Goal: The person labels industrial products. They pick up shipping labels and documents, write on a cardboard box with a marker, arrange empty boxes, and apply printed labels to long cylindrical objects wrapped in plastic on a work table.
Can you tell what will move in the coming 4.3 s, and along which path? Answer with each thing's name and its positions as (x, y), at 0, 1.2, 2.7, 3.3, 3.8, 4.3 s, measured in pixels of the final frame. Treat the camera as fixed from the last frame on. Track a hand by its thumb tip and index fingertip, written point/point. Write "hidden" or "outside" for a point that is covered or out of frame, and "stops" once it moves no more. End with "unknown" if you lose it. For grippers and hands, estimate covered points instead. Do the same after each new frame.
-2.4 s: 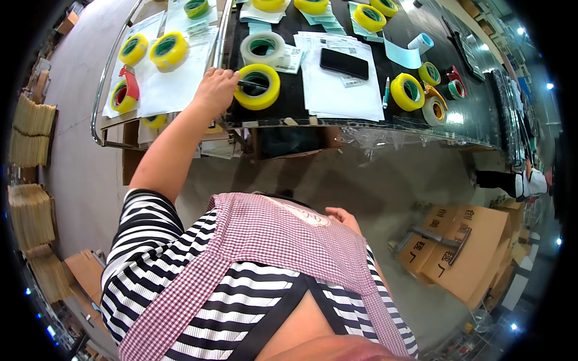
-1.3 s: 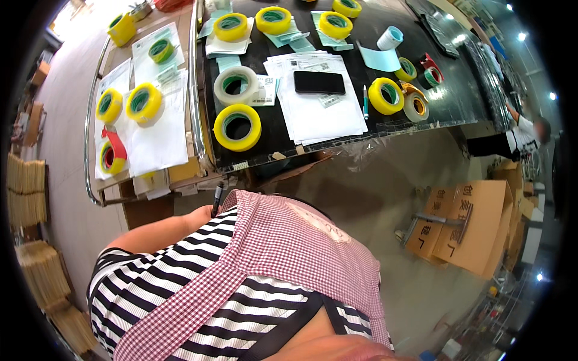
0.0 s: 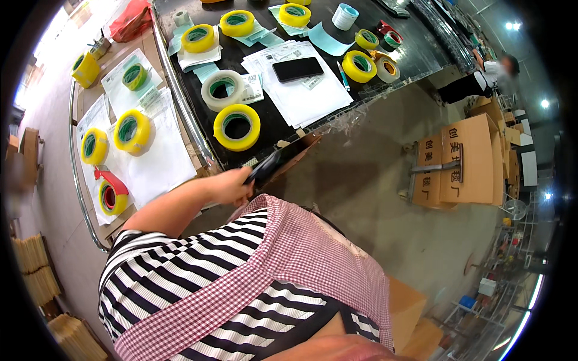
black marker pen: (259, 171) (313, 73) (355, 51) (361, 57) (379, 63) (390, 73)
black marker cap: (271, 160) (307, 73) (358, 44) (365, 52) (386, 59) (398, 69)
white printed shipping label: (286, 51) (296, 50) (327, 42) (332, 49) (348, 47) (359, 55)
left hand: (251, 191)/(251, 190) (288, 65)/(283, 57) (318, 52)/(314, 53) (323, 56)/(324, 57) (322, 63)/(324, 65) (329, 70)/(329, 70)
right hand: (362, 262)/(363, 259) (317, 82)/(314, 67) (338, 48)/(345, 55) (343, 54)/(348, 60) (362, 57)/(361, 61) (374, 66)/(375, 72)

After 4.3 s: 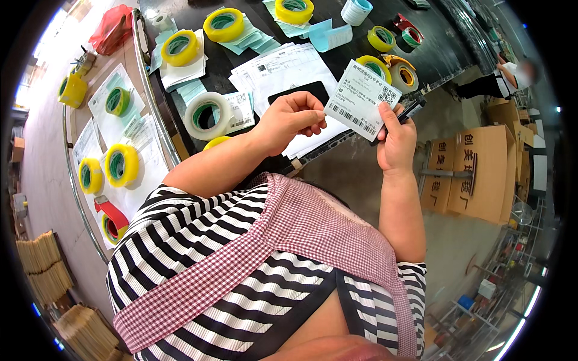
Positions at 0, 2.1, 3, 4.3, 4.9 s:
black marker pen: (405, 114) (406, 300) (385, 246) (360, 309) (346, 359)
black marker cap: (416, 105) (410, 301) (403, 240) hidden (336, 358)
white printed shipping label: (363, 100) (411, 258) (367, 220) (383, 277) (351, 349)
light blue label backing paper: hidden (412, 255) (345, 203) hidden hidden
left hand: (322, 114)/(322, 113) (394, 282)/(396, 282) (325, 193)/(330, 193) (385, 271)/(385, 267) (354, 341)/(362, 332)
right hand: (385, 104)/(385, 112) (400, 287)/(401, 284) (387, 234)/(386, 234) (364, 297)/(372, 298) (350, 352)/(349, 352)

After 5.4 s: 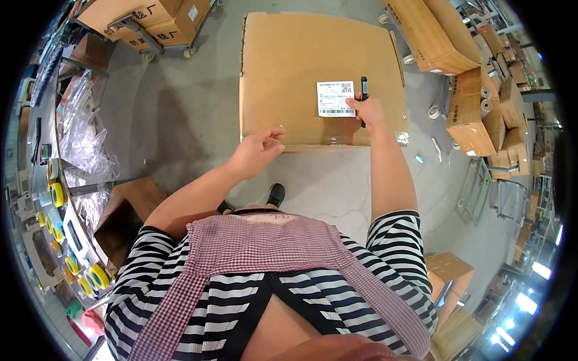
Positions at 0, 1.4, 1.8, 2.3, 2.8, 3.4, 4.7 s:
black marker pen: (364, 100) (374, 103) (373, 112) (347, 147) (294, 143) (287, 143) (322, 146)
black marker cap: (363, 122) hidden (354, 116) (285, 151) (236, 130) stops
left hand: (281, 148)/(281, 136) (317, 146)/(326, 111) (313, 144)/(313, 121) (277, 155)/(272, 146) (253, 135)/(240, 135) stops
right hand: (346, 101)/(352, 101) (358, 109)/(365, 112) (372, 99)/(359, 93) (350, 136)/(344, 139) (284, 143)/(288, 136) (277, 143)/(282, 140) (312, 140)/(317, 139)

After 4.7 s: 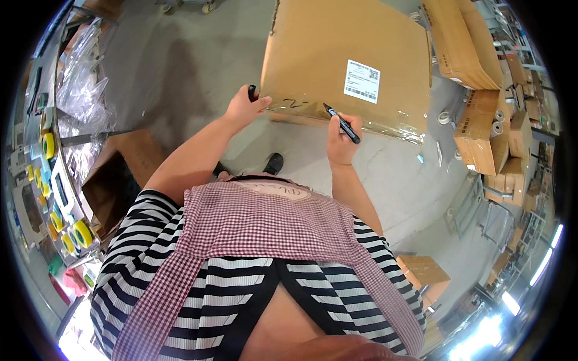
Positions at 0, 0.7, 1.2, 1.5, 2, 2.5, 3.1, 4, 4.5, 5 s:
black marker pen: (343, 125) (336, 118) (338, 122) (338, 122) (343, 128) (341, 126) (355, 123) (363, 125) (370, 124) (367, 129)
right hand: (334, 116)/(339, 116) (328, 111)/(334, 110) (328, 114)/(334, 114) (329, 115)/(335, 116) (333, 120)/(337, 120) (333, 119)/(338, 119) (344, 116)/(349, 118) (353, 116)/(356, 119) (360, 117)/(363, 118) (358, 122)/(362, 124)

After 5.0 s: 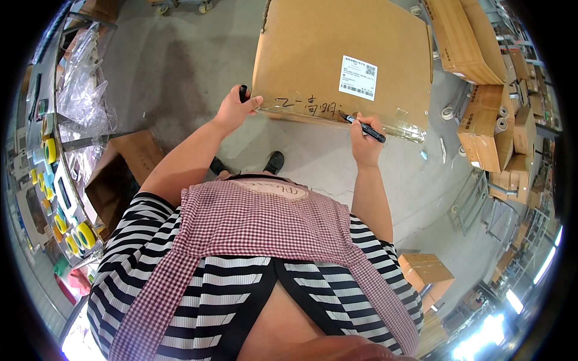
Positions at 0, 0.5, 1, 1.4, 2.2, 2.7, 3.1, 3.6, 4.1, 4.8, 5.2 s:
black marker pen: (364, 127) (368, 123) (368, 126) (369, 128) (377, 130) (386, 123) (384, 126) (383, 130) (385, 132) (388, 133) (394, 130)
right hand: (354, 120)/(359, 123) (360, 115)/(364, 117) (361, 118)/(365, 120) (362, 119)/(366, 121) (368, 122)/(370, 125) (377, 118)/(379, 119) (374, 120)/(377, 121) (373, 122)/(376, 123) (376, 122)/(379, 124) (380, 125)/(383, 126) (387, 123)/(389, 125)

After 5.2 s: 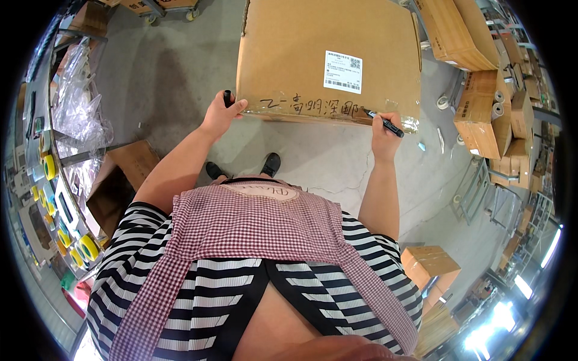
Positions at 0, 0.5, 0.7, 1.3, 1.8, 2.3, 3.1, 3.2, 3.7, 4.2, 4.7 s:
black marker pen: (385, 123) (382, 126) (385, 128) (396, 126) (396, 126) (397, 128) (401, 133) (402, 135) (428, 134) (355, 154) (270, 152)
black marker cap: (228, 98) (227, 99) (227, 98) (227, 99) (226, 98) (226, 98) (225, 98) (225, 98) (226, 98) (275, 127) (223, 144)
left hand: (245, 100)/(234, 103) (245, 99)/(233, 103) (245, 99)/(232, 103) (244, 100)/(232, 102) (244, 99)/(232, 101) (242, 99)/(233, 101) (242, 99)/(233, 101) (242, 99)/(233, 101) (242, 99)/(232, 101) (274, 138)/(274, 126) (229, 154)/(225, 140)
right hand: (377, 116)/(379, 118) (373, 121)/(376, 122) (376, 121)/(379, 122) (389, 120)/(391, 120) (388, 120)/(390, 121) (388, 122)/(391, 123) (395, 127)/(397, 128) (395, 127)/(397, 128) (420, 129)/(422, 133) (343, 151)/(348, 143) (255, 152)/(257, 144)

